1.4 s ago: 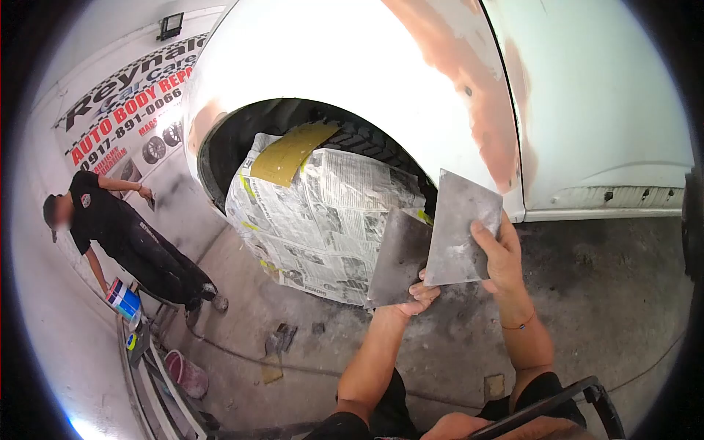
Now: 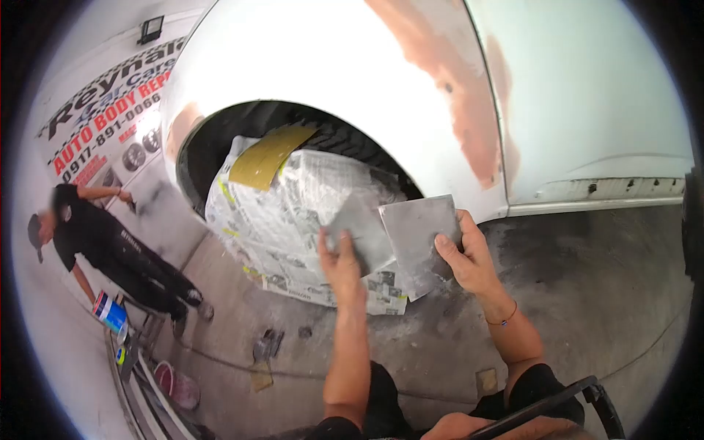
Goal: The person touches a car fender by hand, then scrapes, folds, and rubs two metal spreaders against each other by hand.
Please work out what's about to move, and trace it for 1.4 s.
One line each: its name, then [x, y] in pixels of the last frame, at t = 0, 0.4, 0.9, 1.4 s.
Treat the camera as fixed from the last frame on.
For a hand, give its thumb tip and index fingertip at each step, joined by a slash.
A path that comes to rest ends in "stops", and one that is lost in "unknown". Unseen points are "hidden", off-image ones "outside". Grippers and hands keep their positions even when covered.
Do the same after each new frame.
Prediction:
rectangular metal spreader: [361, 232] [377, 232] [445, 272] [423, 259]
rectangular metal spreader: [422, 244] [428, 244] [509, 184] [501, 195]
left hand: [341, 235]/[326, 227] [364, 234]/[361, 217] [441, 265]/[439, 263] [392, 241]/[400, 254]
right hand: [439, 240]/[438, 219] [444, 240]/[444, 219] [511, 195]/[517, 180] [508, 207]/[499, 200]

